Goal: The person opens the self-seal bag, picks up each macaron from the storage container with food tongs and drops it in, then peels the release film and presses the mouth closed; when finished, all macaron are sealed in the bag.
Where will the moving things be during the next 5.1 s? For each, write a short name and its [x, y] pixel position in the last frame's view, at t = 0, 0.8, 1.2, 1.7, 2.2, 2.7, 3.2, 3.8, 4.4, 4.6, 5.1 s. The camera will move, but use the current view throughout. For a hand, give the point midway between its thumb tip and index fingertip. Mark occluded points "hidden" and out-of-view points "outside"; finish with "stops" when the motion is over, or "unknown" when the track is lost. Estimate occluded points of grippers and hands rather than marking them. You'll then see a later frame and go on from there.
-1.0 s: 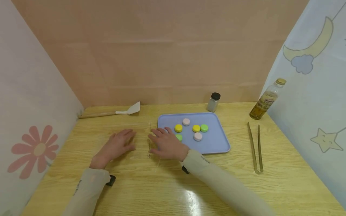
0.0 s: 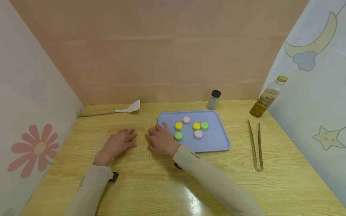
left hand: [137, 140] [137, 142] [135, 141] [134, 138] [131, 141] [129, 139] [125, 138] stops

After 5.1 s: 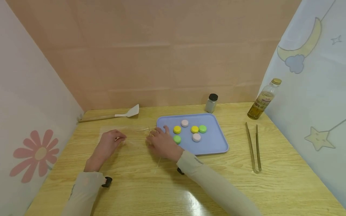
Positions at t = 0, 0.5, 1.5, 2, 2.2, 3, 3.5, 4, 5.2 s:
right hand: [150, 144] [164, 137] [229, 148] [257, 157] [262, 159] [259, 155] [259, 158] [260, 161] [263, 153]

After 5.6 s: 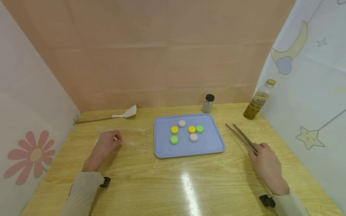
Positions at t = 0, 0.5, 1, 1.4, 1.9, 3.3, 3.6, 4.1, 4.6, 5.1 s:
metal food tongs: [247, 142] [241, 139] [225, 145] [217, 151] [209, 151] [201, 148] [200, 148] [200, 148] [200, 148] [196, 147]
right hand: [256, 150] [251, 148] [238, 152] [228, 157] [220, 157] [209, 153] [208, 152] [207, 152] [207, 153] [202, 151]

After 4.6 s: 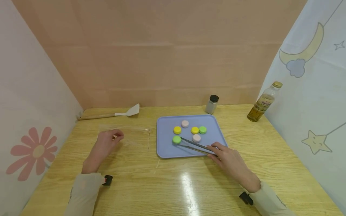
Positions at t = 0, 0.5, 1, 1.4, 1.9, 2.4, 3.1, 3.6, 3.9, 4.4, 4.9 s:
metal food tongs: [203, 149] [200, 148] [185, 145] [175, 143] [166, 143] [157, 142] [149, 142] [145, 143] [145, 145] [146, 145] [153, 144]
green macaron: [177, 140] [172, 138] [157, 138] [147, 139] [139, 141] [131, 142] [122, 142] [117, 145] stops
right hand: [211, 154] [206, 152] [190, 149] [179, 147] [169, 146] [162, 146] [153, 144] [149, 145] [149, 147] [152, 148] [160, 147]

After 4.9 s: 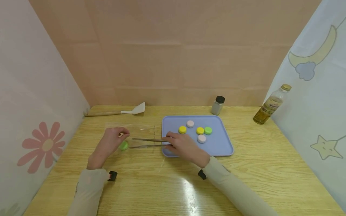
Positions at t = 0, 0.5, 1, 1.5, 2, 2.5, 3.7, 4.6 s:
metal food tongs: [158, 143] [172, 142] [185, 143] [195, 145] [209, 149] [222, 155] [229, 156] [227, 153]
right hand: [165, 146] [179, 145] [193, 148] [203, 149] [220, 156] [235, 163] [241, 164] [235, 160]

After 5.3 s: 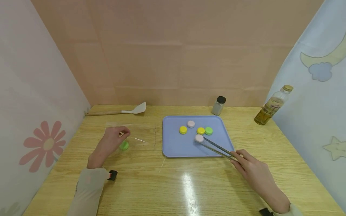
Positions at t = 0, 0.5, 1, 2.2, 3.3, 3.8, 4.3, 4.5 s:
metal food tongs: [226, 154] [213, 152] [192, 146] [168, 141] [154, 138] [153, 139] [159, 140] [165, 140]
pale pink macaron: [199, 138] [184, 139] [164, 138] [140, 137] [127, 136] stops
right hand: [234, 161] [220, 157] [198, 151] [172, 144] [157, 140] [156, 142] [163, 143] [169, 143]

